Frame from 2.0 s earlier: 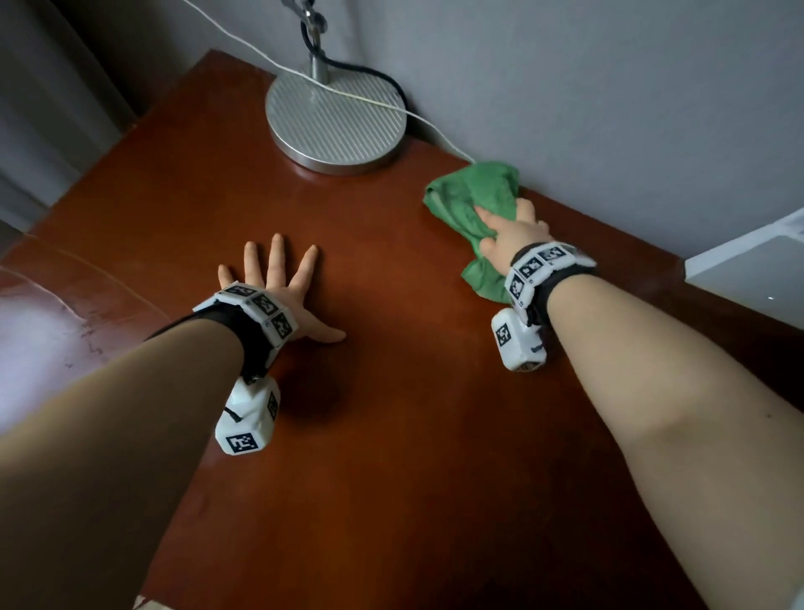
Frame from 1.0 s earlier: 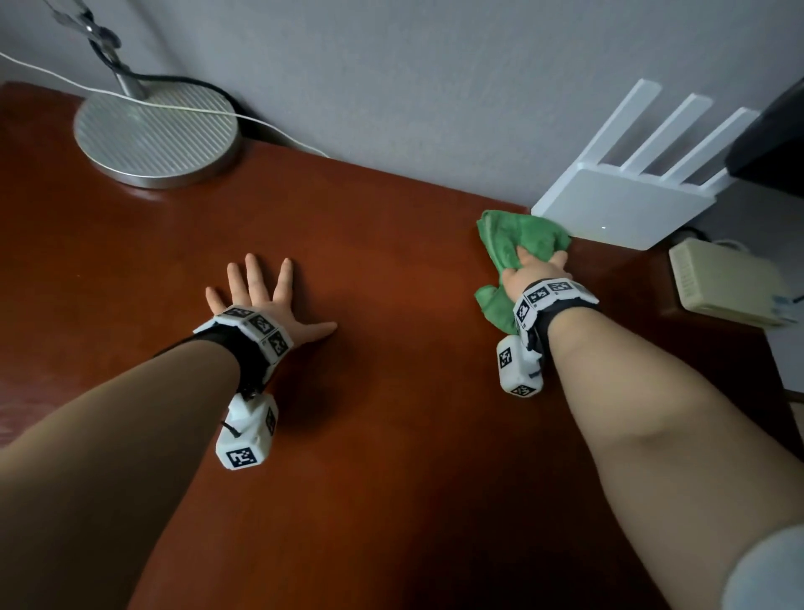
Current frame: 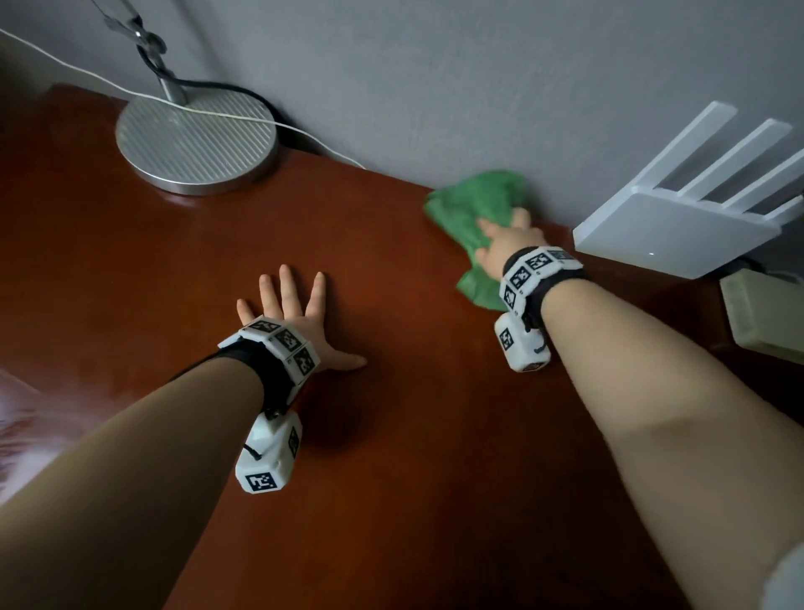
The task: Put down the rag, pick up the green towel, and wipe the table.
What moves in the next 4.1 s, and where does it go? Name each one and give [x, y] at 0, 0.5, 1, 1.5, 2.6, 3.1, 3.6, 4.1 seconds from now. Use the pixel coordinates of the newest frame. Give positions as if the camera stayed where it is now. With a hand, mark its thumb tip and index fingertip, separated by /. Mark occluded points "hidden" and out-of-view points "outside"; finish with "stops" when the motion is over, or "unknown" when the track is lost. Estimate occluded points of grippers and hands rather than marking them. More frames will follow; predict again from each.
green towel: [475, 219] [387, 191] [212, 278] [211, 283] outside outside outside outside
left hand: [367, 366]/[318, 275] [240, 386]/[203, 292] [146, 402]/[86, 317] [141, 404]/[88, 318] outside outside outside outside
right hand: [475, 251]/[472, 222] [392, 224]/[391, 197] [249, 285]/[212, 265] [244, 306]/[214, 274] outside outside outside outside

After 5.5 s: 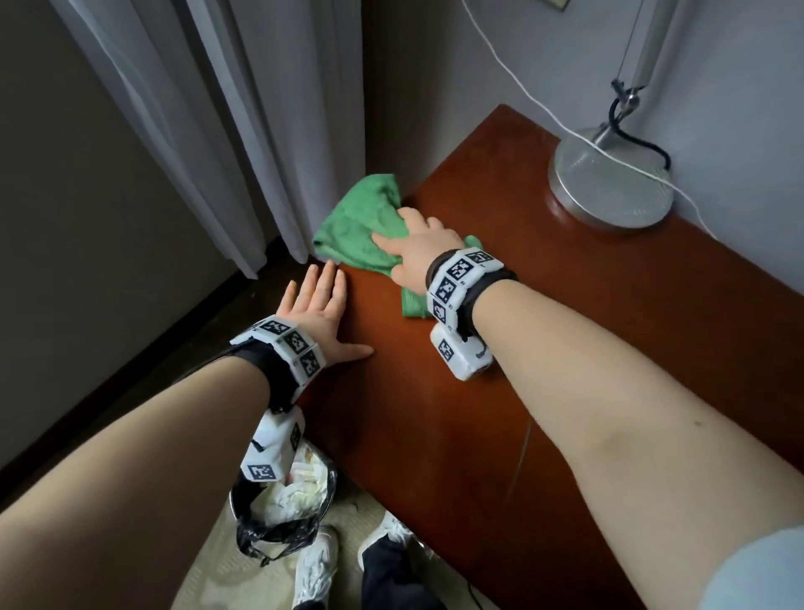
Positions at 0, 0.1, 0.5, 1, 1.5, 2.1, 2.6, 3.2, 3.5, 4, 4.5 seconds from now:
green towel: [371, 234] [368, 256] [447, 195] [511, 129] [455, 173] [507, 115] [462, 176] [504, 127] [451, 199] [446, 186] [341, 294]
left hand: [374, 349]/[342, 267] [374, 349]/[342, 270] [412, 315]/[385, 234] [437, 313]/[407, 229] [437, 313]/[409, 229] [438, 314]/[408, 229] [439, 312]/[410, 228] [437, 313]/[408, 228] [439, 312]/[410, 227] [439, 311]/[412, 227] [267, 420]/[245, 327]
right hand: [398, 262]/[372, 231] [408, 281]/[371, 255] [463, 222]/[450, 195] [525, 158]/[518, 118] [470, 191]/[456, 165] [515, 124]/[520, 120] [471, 179]/[463, 162] [505, 125]/[508, 131] [461, 200]/[448, 174] [457, 212]/[446, 180] [376, 328]/[339, 291]

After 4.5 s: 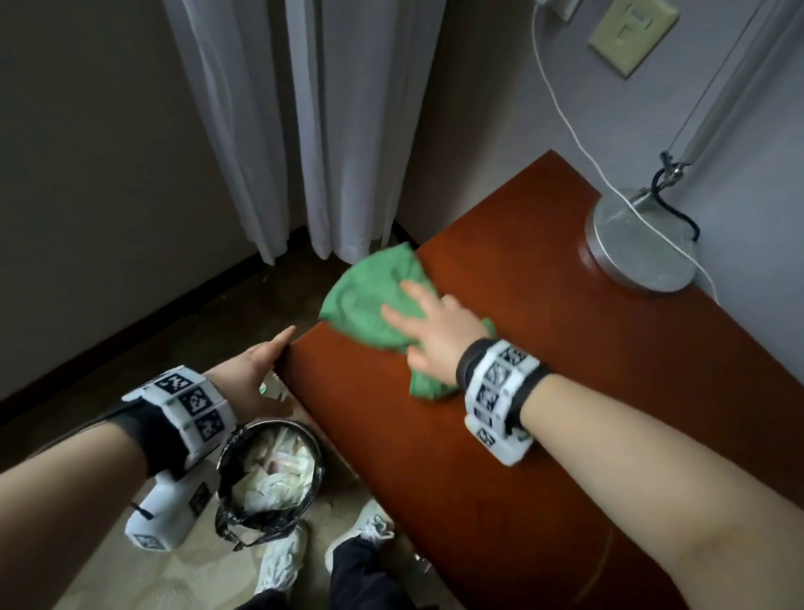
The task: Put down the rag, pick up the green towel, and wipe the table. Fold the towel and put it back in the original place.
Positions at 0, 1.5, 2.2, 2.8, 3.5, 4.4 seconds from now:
green towel: [383, 306] [582, 488] [697, 600] outside outside outside
left hand: [294, 414]/[284, 320] [406, 440]/[429, 390] [480, 477]/[507, 431] outside/[634, 499] outside outside
right hand: [411, 344]/[381, 302] [568, 538]/[570, 480] outside/[684, 577] outside outside unknown

